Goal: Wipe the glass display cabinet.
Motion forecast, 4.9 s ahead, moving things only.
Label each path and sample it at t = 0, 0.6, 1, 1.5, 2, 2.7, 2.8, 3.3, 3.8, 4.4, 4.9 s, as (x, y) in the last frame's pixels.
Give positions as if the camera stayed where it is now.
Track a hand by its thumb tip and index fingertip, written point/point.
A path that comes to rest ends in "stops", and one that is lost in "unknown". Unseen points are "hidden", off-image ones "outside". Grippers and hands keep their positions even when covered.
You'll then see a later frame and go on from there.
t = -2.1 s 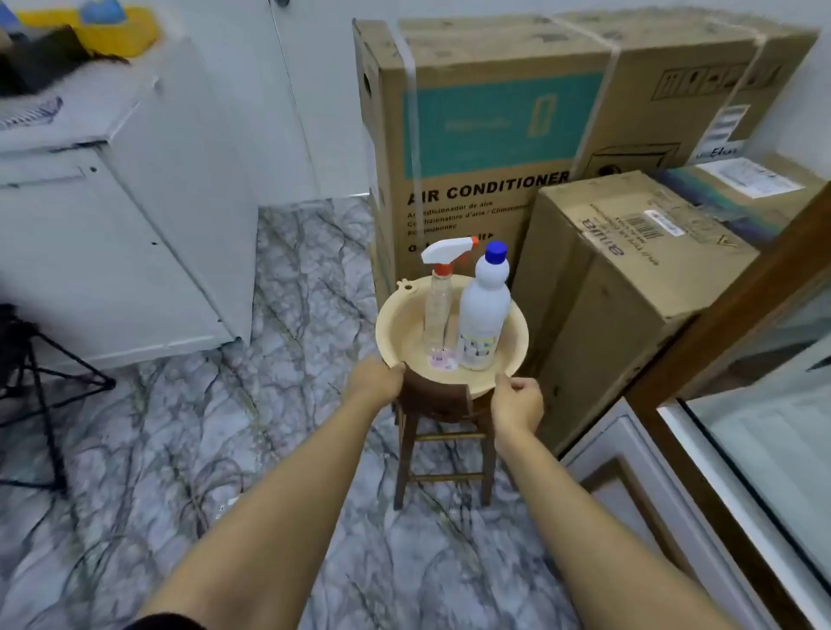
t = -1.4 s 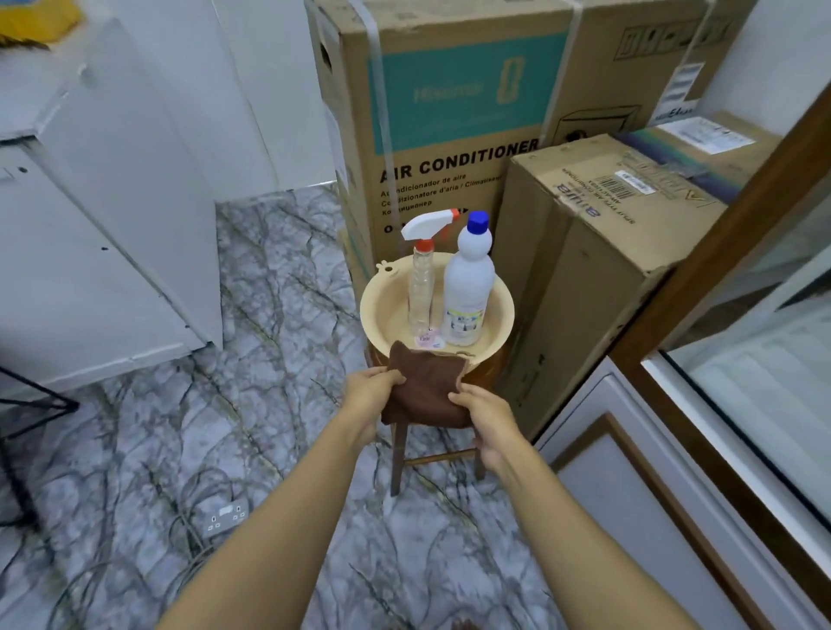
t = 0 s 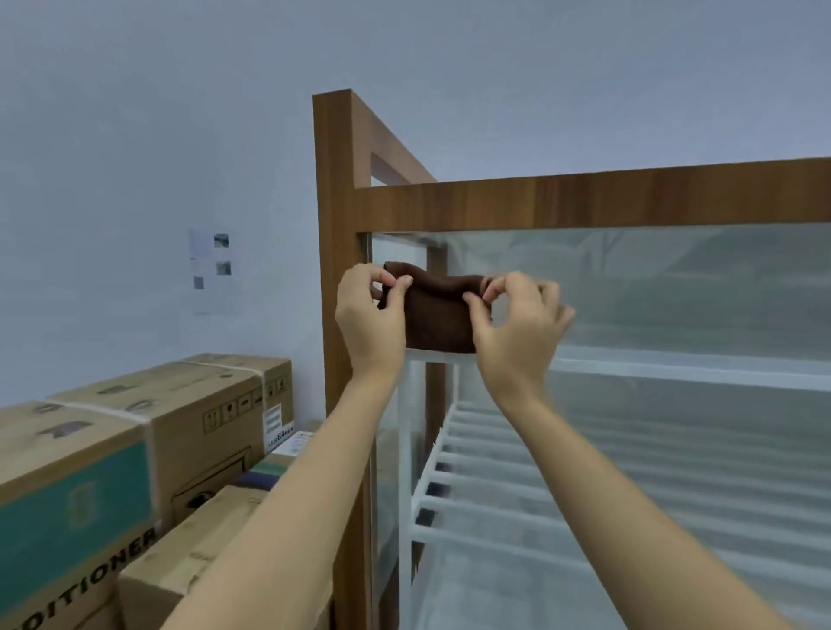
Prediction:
brown folded cloth: (438, 312) (429, 296) (453, 283) (530, 326) (677, 415) outside outside (750, 299) (624, 372) (491, 438) (456, 508)
left hand: (401, 280)/(392, 284) (462, 318)/(415, 275) (486, 290)/(430, 262) (580, 356)/(535, 315) (687, 445)/(725, 401) outside outside (795, 334)/(797, 275) (655, 399)/(657, 347) (518, 462)/(512, 416) (481, 525)/(476, 485)
right hand: (474, 294)/(487, 299) (548, 317)/(581, 265) (624, 324)/(655, 273) (697, 347)/(726, 291) (818, 362)/outside outside outside outside (731, 498)/(748, 450) (658, 510)/(674, 464) outside/(650, 624)

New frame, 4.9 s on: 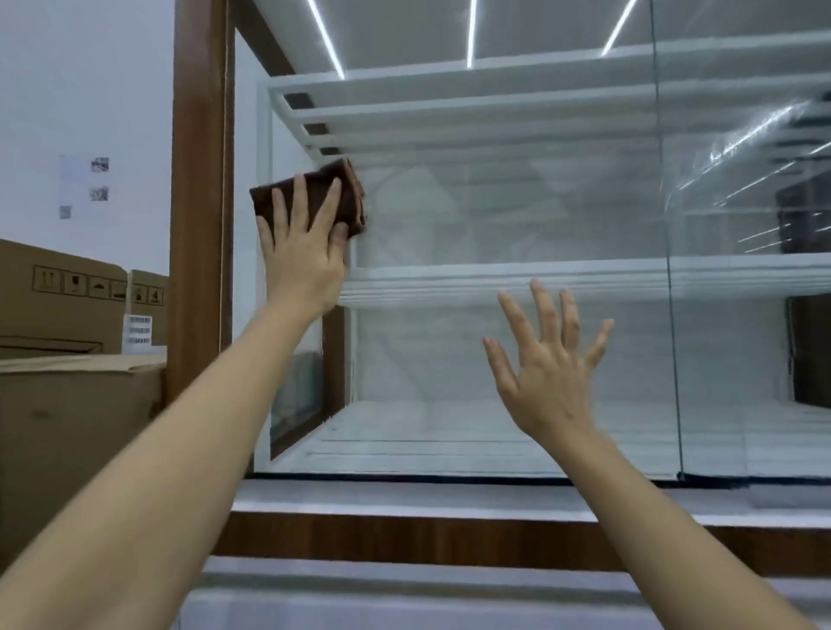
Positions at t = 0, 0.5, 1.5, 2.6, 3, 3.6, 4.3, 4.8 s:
brown folded cloth: (310, 203) (306, 258) (480, 225) (633, 292) (673, 220) (667, 63) outside outside
left hand: (338, 223)/(331, 180) (335, 273)/(326, 229) (512, 241)/(506, 191) (669, 324)/(670, 274) (697, 248)/(710, 208) (687, 85)/(708, 39) outside outside
right hand: (491, 338)/(504, 295) (496, 405)/(510, 348) (651, 393)/(668, 333) (785, 396)/(763, 338) (769, 265)/(751, 230) (755, 22)/outside (825, 2)/outside outside

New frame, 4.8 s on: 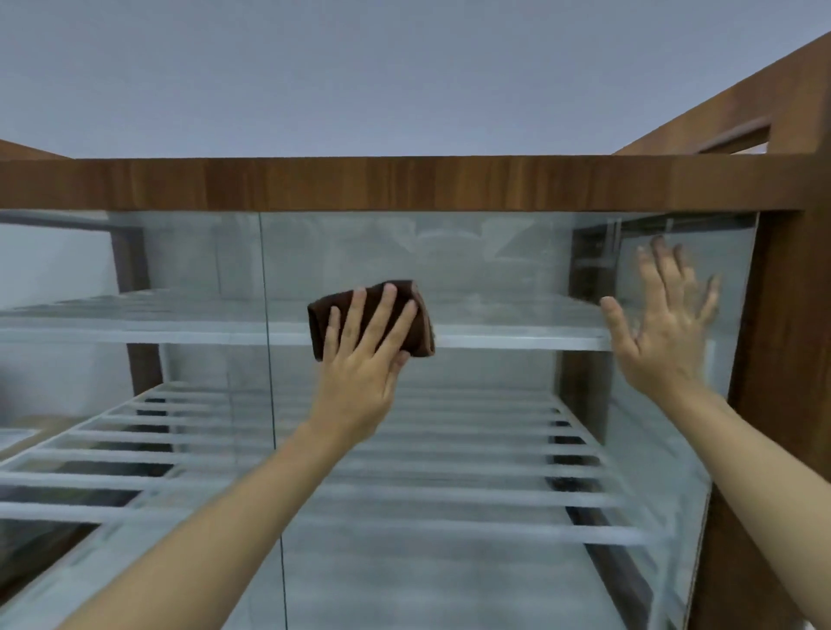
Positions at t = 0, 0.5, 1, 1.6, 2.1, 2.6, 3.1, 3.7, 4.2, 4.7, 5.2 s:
brown folded cloth: (371, 321) (476, 388) (559, 419) (618, 282) (607, 370) (486, 414) (403, 445) (330, 485) outside outside outside
left hand: (401, 349)/(404, 302) (500, 409)/(514, 363) (559, 443)/(605, 414) (633, 312)/(667, 266) (615, 394)/(655, 352) (492, 440)/(521, 399) (420, 467)/(433, 427) (355, 499)/(356, 463) outside outside outside
right hand: (612, 296)/(645, 246) (624, 317)/(653, 265) (665, 341)/(693, 280) (698, 368)/(720, 310) (679, 388)/(696, 337) (566, 441)/(577, 398) (481, 459)/(494, 416) (469, 573)/(483, 531) outside/(508, 603) outside/(535, 618) outside/(625, 616)

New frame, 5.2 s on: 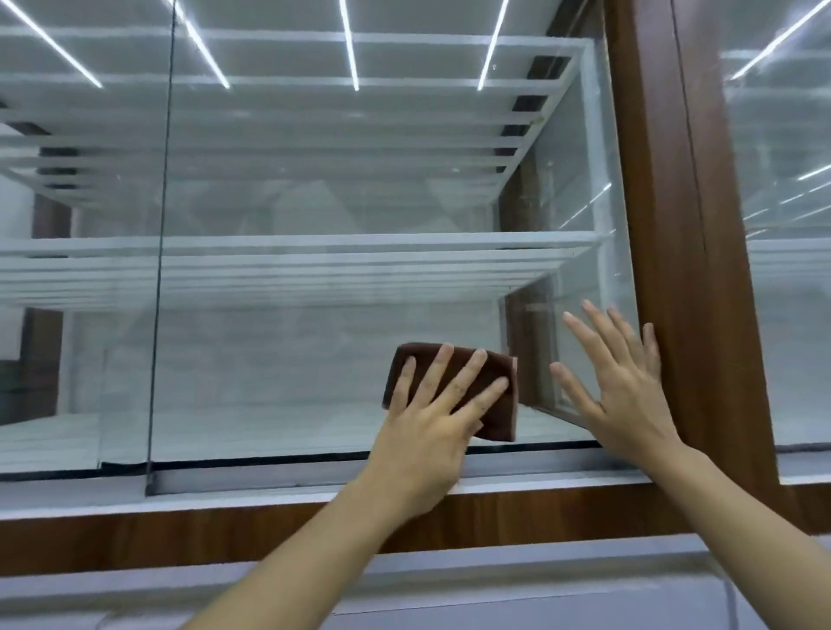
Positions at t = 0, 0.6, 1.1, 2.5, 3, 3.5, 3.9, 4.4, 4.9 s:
brown folded cloth: (452, 390) (509, 350) (569, 367) (393, 412) (462, 117) outside outside outside outside
left hand: (474, 425)/(502, 379) (519, 379)/(549, 345) (588, 403)/(624, 355) (374, 387)/(392, 373) (434, 105)/(451, 73) outside outside outside outside
right hand: (560, 365)/(568, 312) (602, 328)/(619, 275) (637, 283)/(638, 236) (479, 367)/(496, 326) (450, 95)/(458, 111) outside outside outside outside

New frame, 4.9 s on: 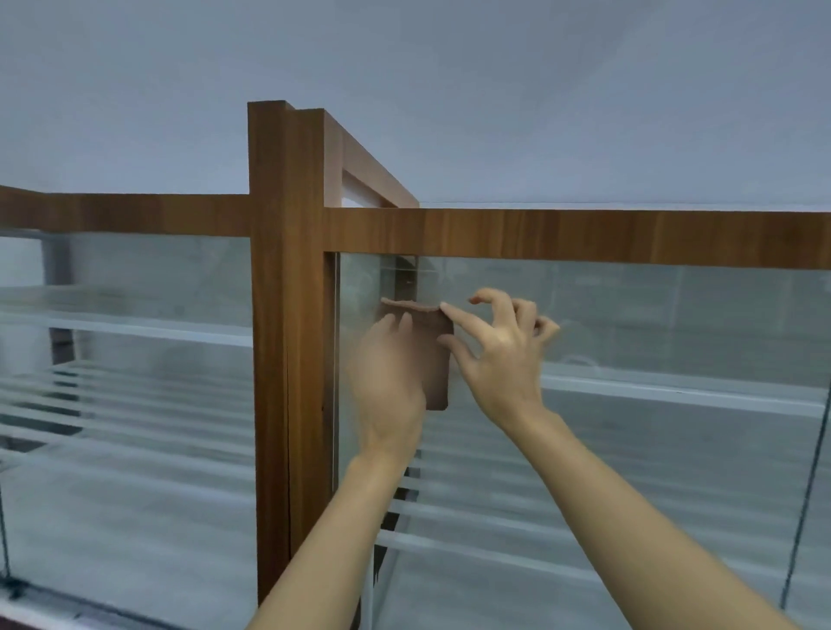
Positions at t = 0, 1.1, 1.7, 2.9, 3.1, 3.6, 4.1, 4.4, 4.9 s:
brown folded cloth: (419, 353) (527, 348) (636, 363) (439, 443) (397, 346) (386, 446) (419, 563) outside outside
left hand: (413, 347)/(399, 316) (541, 366)/(549, 322) (651, 402)/(683, 358) (457, 461)/(461, 418) (412, 363)/(402, 322) (398, 464)/(392, 425) (437, 579)/(437, 541) outside outside
right hand: (445, 333)/(449, 303) (717, 377)/(768, 329) (771, 412)/(805, 356) (535, 463)/(551, 417) (524, 477)/(544, 433) (508, 604)/(520, 560) outside outside outside

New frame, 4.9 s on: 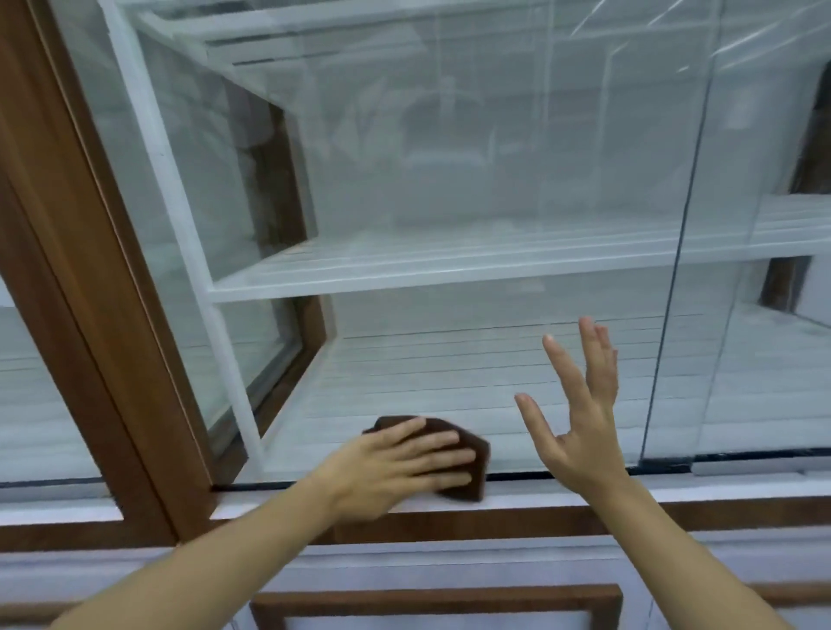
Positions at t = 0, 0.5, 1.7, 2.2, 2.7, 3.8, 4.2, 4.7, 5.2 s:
brown folded cloth: (431, 456) (520, 444) outside outside (613, 379) (727, 175) outside outside outside
left hand: (409, 459)/(470, 456) (495, 456)/(558, 448) outside outside (601, 412)/(655, 354) (727, 221)/(774, 141) outside outside outside
right hand: (521, 387)/(549, 331) (615, 358)/(635, 309) outside (780, 57)/outside (718, 350)/(740, 287) outside outside outside outside

